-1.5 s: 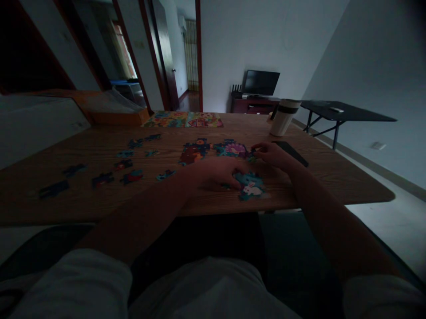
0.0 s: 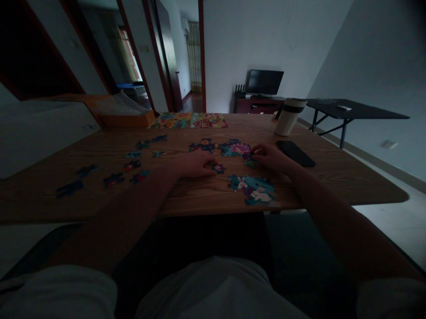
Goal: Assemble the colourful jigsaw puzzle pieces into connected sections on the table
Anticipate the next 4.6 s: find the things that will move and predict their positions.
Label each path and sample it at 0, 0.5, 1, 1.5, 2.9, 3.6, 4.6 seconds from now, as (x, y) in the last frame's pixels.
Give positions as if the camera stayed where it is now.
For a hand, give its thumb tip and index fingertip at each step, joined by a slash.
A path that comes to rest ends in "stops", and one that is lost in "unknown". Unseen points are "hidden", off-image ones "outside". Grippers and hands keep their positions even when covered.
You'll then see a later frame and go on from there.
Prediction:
dark green puzzle piece: (250, 161) (253, 161) (252, 160) (241, 188) (240, 200) (239, 207) (114, 199)
left hand: (215, 173)/(218, 167) (214, 173)/(216, 167) (216, 174)/(220, 167) (235, 198)/(242, 174) (236, 208)/(240, 196) (233, 224)/(234, 204) (107, 211)/(101, 212)
right hand: (252, 157)/(251, 155) (255, 154)/(255, 152) (254, 154)/(255, 153) (244, 179)/(248, 178) (256, 208)/(247, 195) (255, 209)/(245, 193) (256, 204)/(254, 193)

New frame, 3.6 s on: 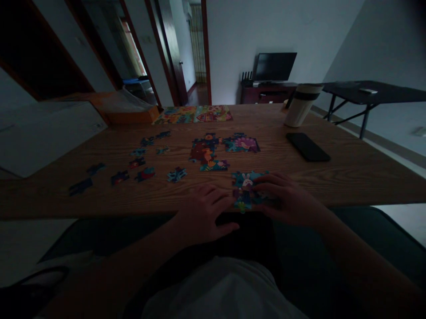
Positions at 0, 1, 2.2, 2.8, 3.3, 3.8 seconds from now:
teal puzzle section with white rabbits: (253, 187) (257, 185) (261, 183) stops
dark green puzzle piece: (243, 205) (123, 195) (59, 185) (78, 188) hidden hidden
left hand: (237, 223)/(238, 203) (115, 208)/(109, 209) (52, 195)/(45, 196) (91, 183)/(92, 181) (129, 180)/(131, 167) (131, 175)/(141, 163)
right hand: (260, 207)/(250, 191) (262, 202)/(259, 190) (270, 209)/(275, 197) stops

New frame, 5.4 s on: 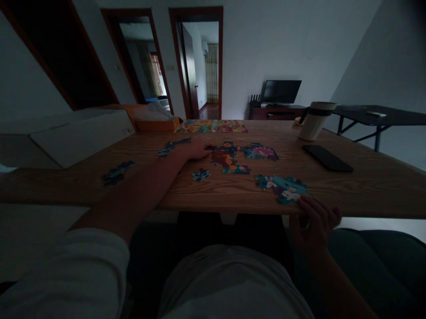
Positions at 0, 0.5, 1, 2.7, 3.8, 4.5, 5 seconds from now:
dark teal and red puzzle piece: (163, 162) (163, 162) (163, 162) hidden (207, 153) stops
left hand: (212, 152)/(216, 148) (210, 149)/(212, 148) (185, 145)/(189, 138) (157, 156)/(158, 152) (212, 157)/(214, 154) (210, 156)/(212, 153) (208, 156)/(213, 153)

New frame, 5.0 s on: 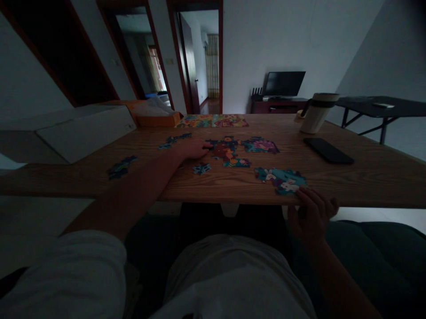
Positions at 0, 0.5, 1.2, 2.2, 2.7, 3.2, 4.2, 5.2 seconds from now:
blue and white patterned puzzle piece: (201, 168) (201, 168) (201, 168) (202, 163) (202, 148) (202, 149) (204, 151) (211, 160)

